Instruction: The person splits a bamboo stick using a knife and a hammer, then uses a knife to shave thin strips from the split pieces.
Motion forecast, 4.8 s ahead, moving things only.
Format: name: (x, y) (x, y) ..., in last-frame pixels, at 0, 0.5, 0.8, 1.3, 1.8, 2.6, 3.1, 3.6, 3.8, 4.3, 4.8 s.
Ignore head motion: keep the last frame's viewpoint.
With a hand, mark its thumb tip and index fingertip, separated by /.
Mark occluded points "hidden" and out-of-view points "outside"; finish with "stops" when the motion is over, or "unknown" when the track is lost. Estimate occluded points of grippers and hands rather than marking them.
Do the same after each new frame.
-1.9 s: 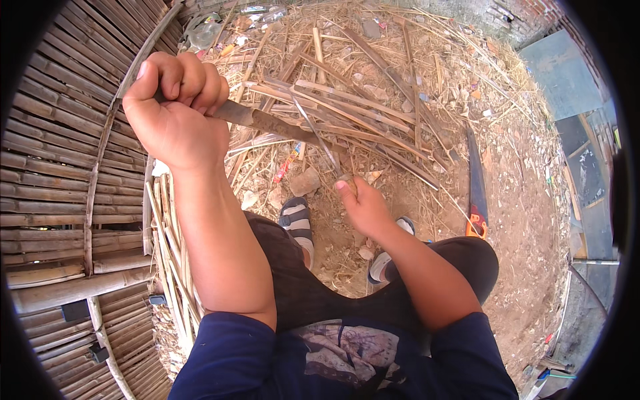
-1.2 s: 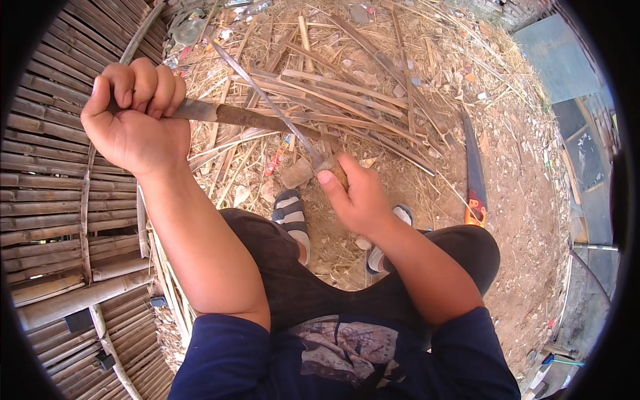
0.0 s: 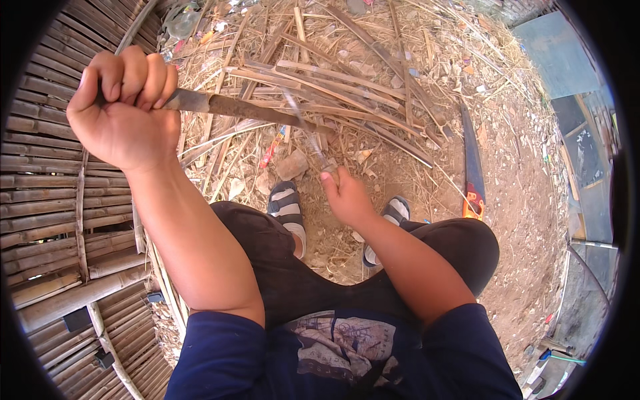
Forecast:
machete knife with wooden handle: (312, 138) (296, 113) (322, 110) (298, 117) (300, 123) (309, 115) (307, 101) (315, 101) (309, 134) (314, 136) (311, 114)
left hand: (87, 73)/(111, 102) (78, 83)/(104, 109) (87, 80)/(110, 105) (89, 77)/(113, 105) (89, 79)/(112, 106) (84, 78)/(111, 106) (82, 80)/(109, 107) (87, 77)/(109, 106) (94, 70)/(113, 100) stops
right hand: (328, 175)/(336, 179) (323, 159)/(328, 167) (343, 147)/(348, 163) (322, 164)/(332, 169) (330, 181)/(335, 162) (331, 184)/(338, 165) (331, 179)/(338, 165) (329, 171)/(338, 154) (326, 185)/(335, 169) stops

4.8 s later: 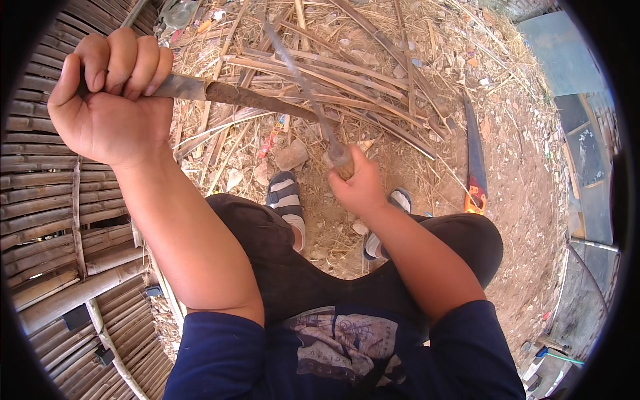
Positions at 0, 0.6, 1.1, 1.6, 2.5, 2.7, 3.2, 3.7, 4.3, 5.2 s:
long bamboo strip: (228, 94) (235, 95) (237, 94) (243, 100) (238, 101) (236, 102) (226, 105) (234, 103) (204, 107) (312, 55)
machete knife with wooden handle: (313, 102) (317, 99) (323, 89) (311, 92) (340, 148) (331, 95) (312, 130) (350, 161) (342, 99) (536, 95)
left hand: (73, 62)/(95, 92) (72, 70)/(93, 98) (80, 62)/(101, 93) (102, 47)/(119, 83) (98, 54)/(116, 85) (97, 56)/(115, 85) (90, 67)/(106, 95) (96, 58)/(114, 86) (14, 164)/(33, 182) (107, 100)/(105, 95)
right hand: (332, 176)/(340, 162) (330, 168)/(338, 150) (334, 170)/(341, 149) (334, 170)/(338, 151) (344, 186)/(350, 176) (335, 167)/(343, 154) (332, 181)/(339, 173) (348, 192)/(356, 185) (340, 154)/(347, 148) (493, 77)/(495, 82)

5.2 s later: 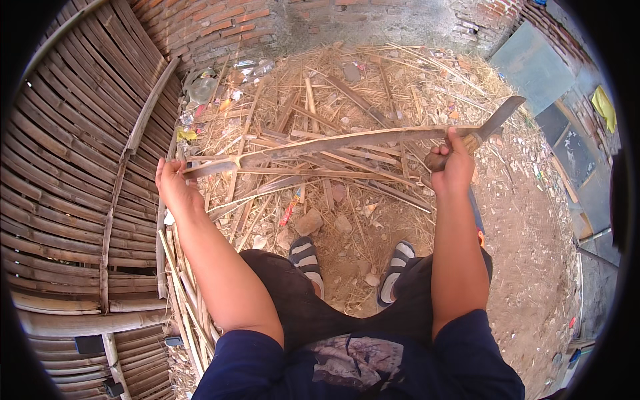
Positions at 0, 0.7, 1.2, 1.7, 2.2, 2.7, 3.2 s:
long bamboo strip: (325, 144) (324, 138) (313, 138) (322, 140) (338, 143) (311, 152) (287, 171)
machete knife with wooden handle: (485, 130) (350, 39) (337, 48) (413, 64) (417, 89) (417, 118) (405, 123)
left hand: (169, 161)/(162, 156) (301, 152)/(311, 144) (314, 161)/(326, 152) (334, 166)/(327, 150) (360, 170)/(348, 152) (302, 111)/(310, 112) (219, 118)/(264, 105)
right hand: (450, 130)/(453, 133) (329, 126)/(343, 110) (327, 129)/(334, 106) (386, 134)/(390, 125) (399, 155)/(400, 140) (405, 174)/(404, 163) (397, 171)/(399, 165)

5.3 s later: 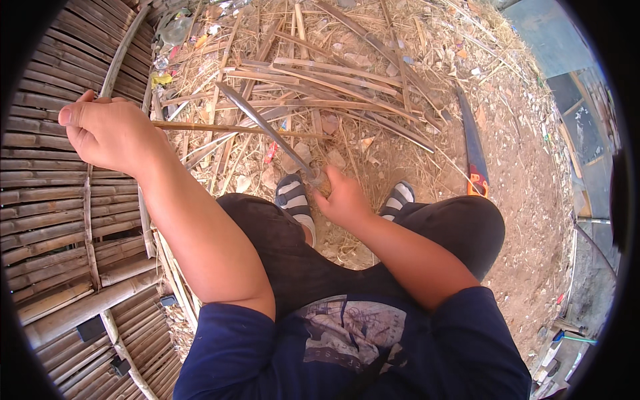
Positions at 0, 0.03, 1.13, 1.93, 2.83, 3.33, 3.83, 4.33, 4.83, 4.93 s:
long bamboo strip: (205, 127) (205, 128) (233, 114) (224, 116) (233, 126) (243, 125) (242, 124) (235, 125) (242, 121) (235, 124)
machete knife with wooden handle: (280, 142) (284, 148) (322, 142) (295, 103) (292, 138) (294, 136) (300, 137) (298, 138) (310, 140) (306, 137)
left hand: (66, 119)/(96, 96) (66, 119)/(95, 96) (79, 82)/(126, 48) (74, 87)/(119, 59) (71, 138)/(111, 115) (69, 146)/(112, 120) (64, 155)/(114, 121) (69, 145)/(109, 122) (71, 141)/(114, 117) (69, 139)/(113, 114)
right hand: (316, 193)/(327, 181) (319, 195)/(329, 184) (339, 184)/(345, 173) (320, 175)/(327, 158) (324, 184)/(326, 166) (323, 185)/(327, 166) (328, 184)/(331, 169) (326, 188)/(329, 173) (330, 185)/(335, 173) (330, 182)/(336, 167)

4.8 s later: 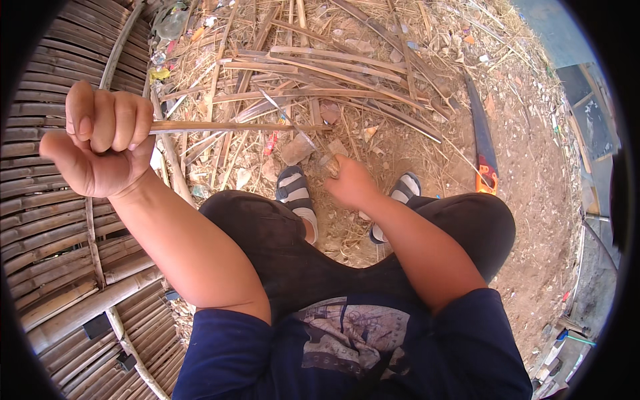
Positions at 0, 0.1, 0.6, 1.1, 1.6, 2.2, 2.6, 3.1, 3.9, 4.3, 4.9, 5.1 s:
long bamboo strip: (208, 126) (202, 130) (197, 126) (195, 121) (205, 123) (192, 124) (193, 136) (188, 122) (180, 135) (193, 129) (195, 121) (187, 118)
machete knife with wooden handle: (302, 133) (298, 130) (295, 132) (306, 134) (304, 133) (308, 134) (308, 140) (309, 128) (305, 126) (336, 161) (326, 151) (304, 116)
left hand: (40, 176)/(78, 142) (40, 172)/(78, 138) (34, 154)/(73, 130) (39, 134)/(76, 114) (36, 159)/(72, 135) (44, 149)/(82, 131) (36, 167)/(81, 140) (34, 125)/(79, 79) (74, 112)/(74, 76) (56, 119)/(78, 58) (60, 95)/(86, 65) (61, 91)/(87, 63)
right hand: (325, 180)/(330, 166) (324, 177)/(331, 160) (321, 181)/(327, 165) (329, 179)/(335, 164) (327, 180)/(331, 163) (332, 176)/(339, 163) (330, 181)/(338, 165) (331, 168)/(343, 157) (324, 169)/(332, 156) (343, 182)/(350, 171) (332, 181)/(341, 170) (321, 166)/(331, 152)

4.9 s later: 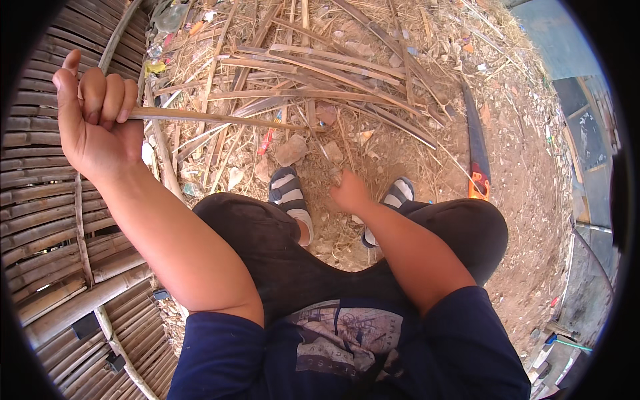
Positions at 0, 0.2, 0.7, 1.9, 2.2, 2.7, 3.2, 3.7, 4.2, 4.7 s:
machete knife with wooden handle: (325, 153) (306, 116) (302, 130) (331, 139) (293, 118) (277, 110) (273, 113) (292, 120) (304, 128) (298, 135)
left hand: (57, 79)/(88, 47) (58, 74)/(88, 46) (70, 63)/(90, 41) (74, 67)/(90, 43) (66, 69)/(84, 53) (66, 70)/(85, 56) (67, 70)/(84, 57) (64, 79)/(81, 66) (49, 85)/(81, 61) (41, 147)/(67, 113)
right hand: (330, 183)/(339, 174) (320, 168)/(331, 154) (320, 172)/(328, 158) (336, 173)/(346, 165) (317, 172)/(326, 160) (305, 165)/(313, 148) (301, 165)/(308, 143) (308, 169)/(315, 155) (315, 169)/(322, 156) (314, 175)/(321, 161)

